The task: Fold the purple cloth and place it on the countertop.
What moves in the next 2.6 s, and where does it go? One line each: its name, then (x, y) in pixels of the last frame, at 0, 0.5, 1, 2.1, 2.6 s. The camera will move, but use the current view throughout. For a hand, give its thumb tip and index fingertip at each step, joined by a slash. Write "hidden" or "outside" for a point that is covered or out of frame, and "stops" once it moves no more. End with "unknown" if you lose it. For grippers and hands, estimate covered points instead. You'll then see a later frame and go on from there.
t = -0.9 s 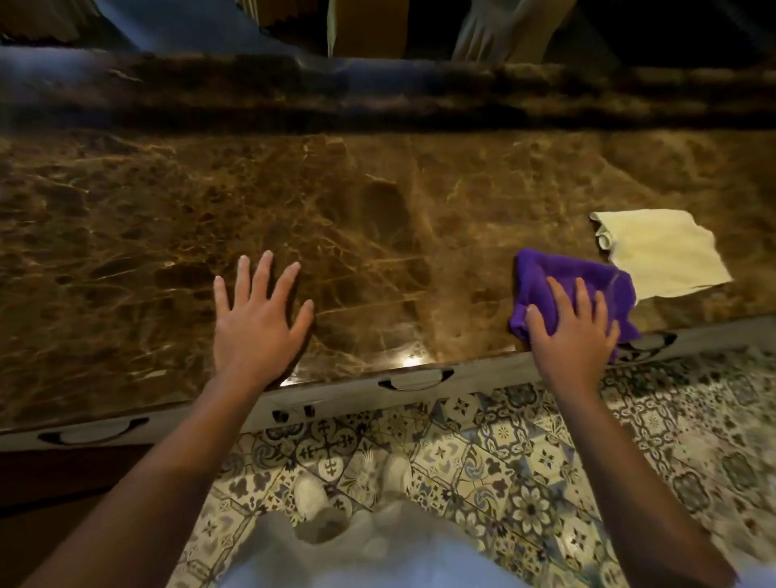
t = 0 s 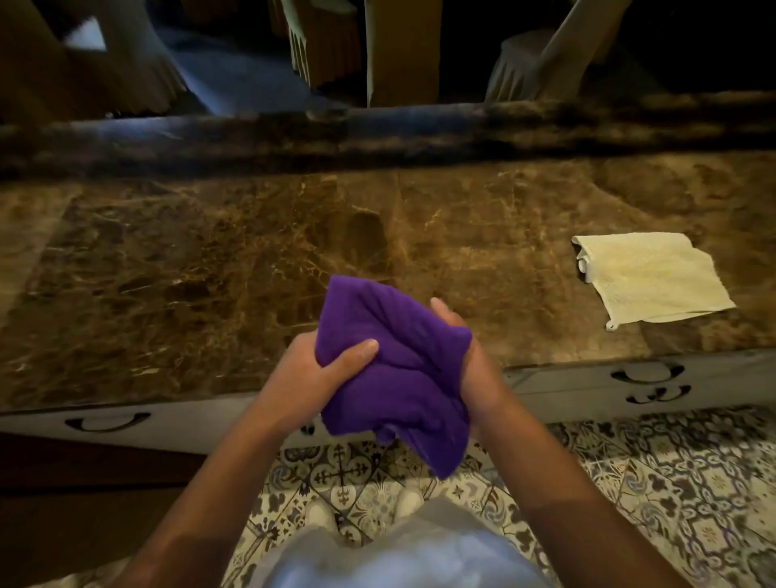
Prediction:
purple cloth: (395, 367) (456, 386) (667, 432) outside outside
left hand: (373, 342)/(374, 355) (444, 360)/(443, 386) (635, 389)/(594, 411) outside outside
right hand: (424, 312)/(392, 332) (480, 375)/(469, 364) (740, 453)/(718, 430) outside outside

